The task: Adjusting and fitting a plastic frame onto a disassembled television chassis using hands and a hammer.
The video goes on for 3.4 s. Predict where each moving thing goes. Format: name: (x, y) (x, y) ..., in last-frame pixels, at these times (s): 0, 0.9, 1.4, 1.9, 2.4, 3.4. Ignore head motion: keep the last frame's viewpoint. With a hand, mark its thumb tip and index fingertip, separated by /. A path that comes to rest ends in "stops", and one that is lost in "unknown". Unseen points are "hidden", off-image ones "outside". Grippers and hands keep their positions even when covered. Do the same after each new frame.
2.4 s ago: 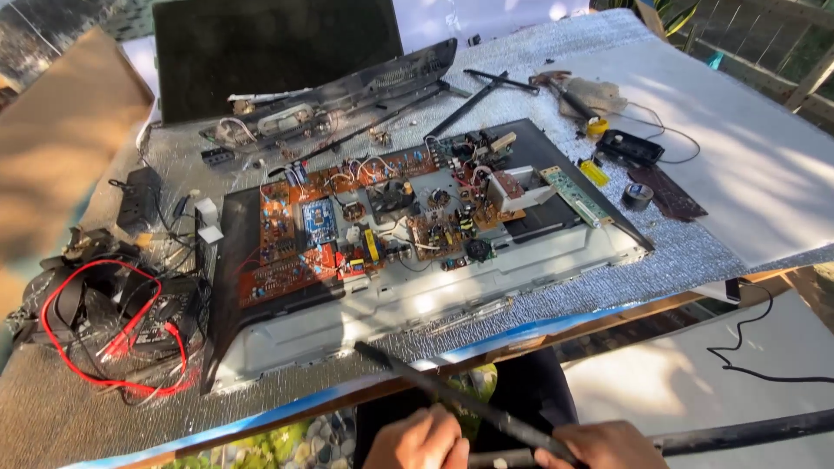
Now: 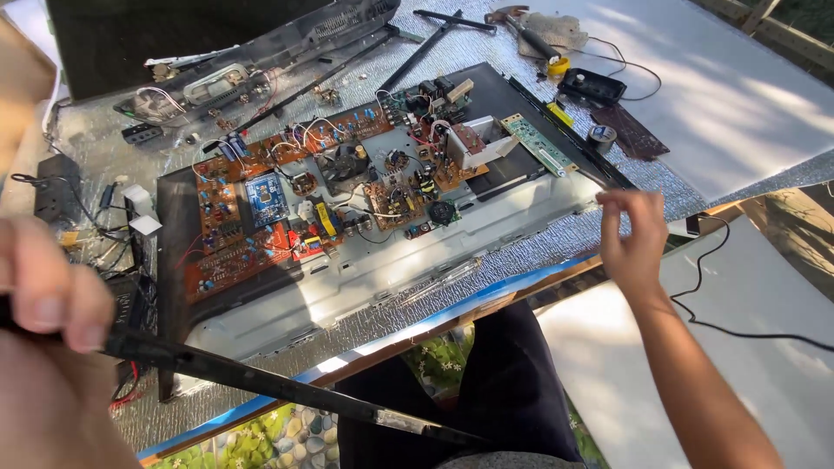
long black plastic frame strip: hidden outside (236, 454) (244, 444) (229, 440) (258, 412)
right hand: (613, 204)/(600, 200) (557, 273)/(580, 273) (554, 286)/(569, 280) (549, 297)/(564, 267) (545, 294)/(564, 279) (546, 293)/(569, 265)

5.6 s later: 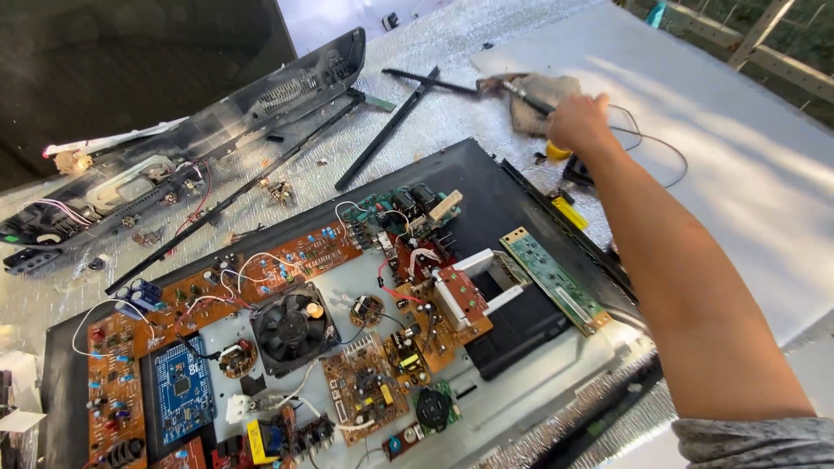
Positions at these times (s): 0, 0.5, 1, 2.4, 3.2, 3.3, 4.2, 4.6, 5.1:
claw hammer with black grip: (532, 102) (573, 98) outside outside outside outside outside outside outside
right hand: (547, 120)/(562, 117) (598, 103)/(586, 117) (780, 157)/(790, 157) outside outside outside outside outside outside

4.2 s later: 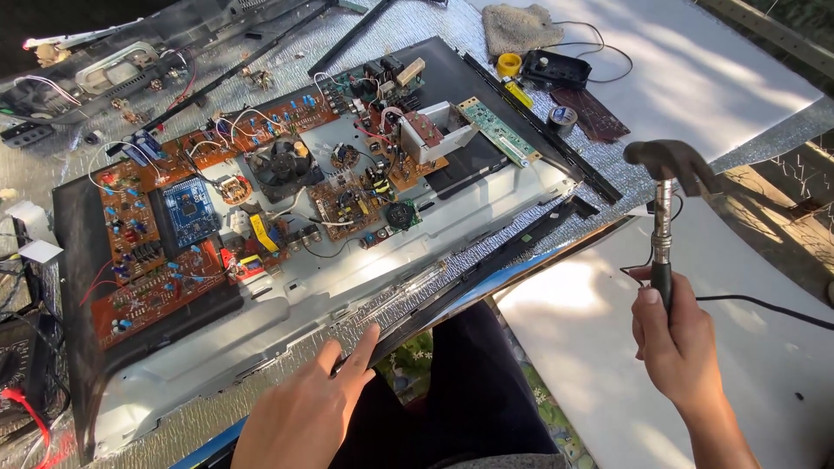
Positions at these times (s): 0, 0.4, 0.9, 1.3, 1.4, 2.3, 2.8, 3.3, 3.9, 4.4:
long black plastic frame strip: (365, 353) (367, 357) (367, 357) (367, 360) (367, 362) (393, 408) (369, 455) outside outside outside
claw hammer with black grip: (662, 237) (625, 240) (626, 256) (647, 195) (661, 158) (661, 145) stops
right hand: (647, 291)/(626, 279) (633, 284)/(613, 289) (629, 288)/(608, 294) (648, 220)/(621, 229) (669, 168)/(636, 180) (610, 244)/(597, 259) (563, 286)/(545, 282) (478, 358)/(473, 352) (444, 376)/(432, 412) (420, 415)/(461, 427)

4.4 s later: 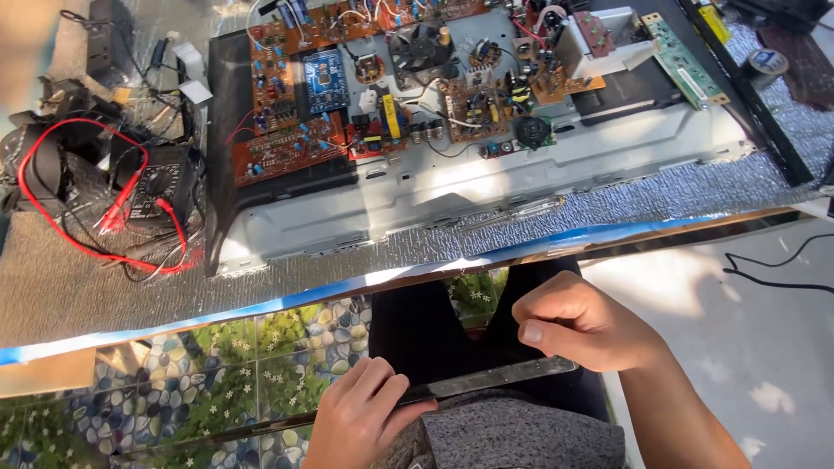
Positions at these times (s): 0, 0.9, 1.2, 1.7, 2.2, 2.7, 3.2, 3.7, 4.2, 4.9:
long black plastic frame strip: (378, 403) (469, 318) (441, 282) (439, 286) (433, 284) (429, 287) (429, 287) (429, 290) (495, 319) (481, 366)
claw hammer with black grip: outside outside outside outside (804, 245) outside (764, 263) (753, 263) outside (721, 243)
left hand: (435, 406)/(402, 400) (541, 322)/(574, 280) (563, 262)/(583, 222) (575, 263)/(588, 222) (574, 260)/(586, 222) (573, 259)/(586, 221) (574, 259)/(588, 222) (575, 260)/(588, 222) (550, 321)/(565, 277) (511, 369)/(500, 343)
right hand: (519, 325)/(554, 352) (825, 202)/(798, 204) outside outside (784, 312)/(791, 270) (806, 336)/outside (756, 337)/(777, 281) (740, 335)/(761, 283) (735, 274)/(740, 270) (625, 336)/(629, 289)

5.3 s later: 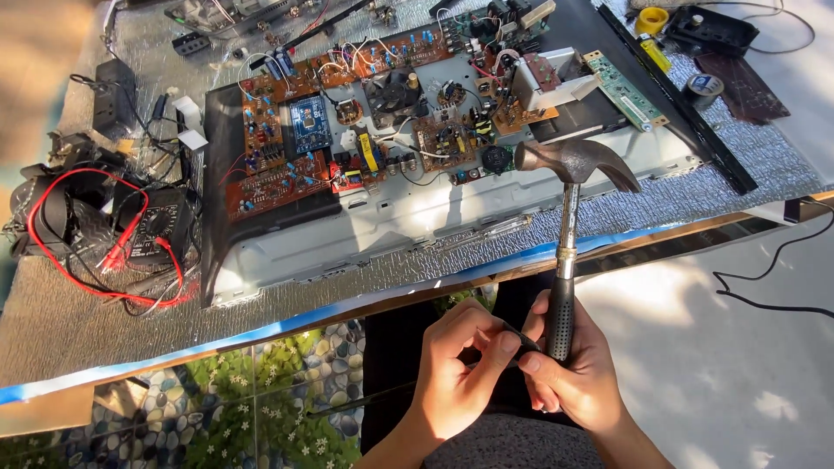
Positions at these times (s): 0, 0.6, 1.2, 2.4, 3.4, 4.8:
long black plastic frame strip: (424, 384) (421, 384) (490, 339) (443, 343) (304, 305) (315, 260)
claw hammer with black grip: (566, 261) (562, 255) (718, 259) (801, 217) (670, 296) (659, 276)
left hand: (515, 336)/(507, 344) (505, 355)/(487, 332) (385, 378)/(367, 379) (289, 398)/(263, 408) (438, 261)/(400, 286) (419, 253)/(480, 267)
right hand: (523, 355)/(534, 312) (529, 332)/(533, 299) (684, 267)/(691, 246) (709, 260)/(725, 263) (642, 342)/(644, 337) (649, 319)/(640, 337)

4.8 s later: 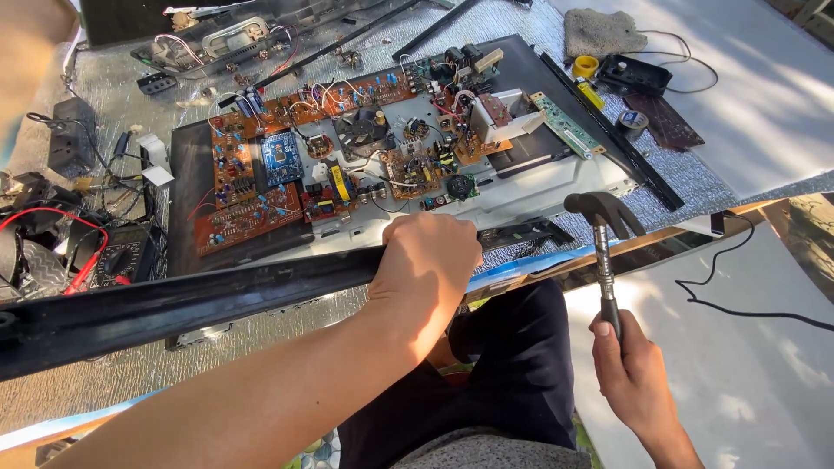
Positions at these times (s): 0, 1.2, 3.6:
long black plastic frame strip: (287, 283) (301, 275) (351, 306)
claw hammer with black grip: (606, 284) (655, 292) (697, 87)
left hand: (388, 272)/(446, 282) (405, 276)/(459, 280) (381, 315)/(330, 316)
right hand: (602, 324)/(596, 342) (637, 335)/(621, 345) (682, 97)/(673, 108)

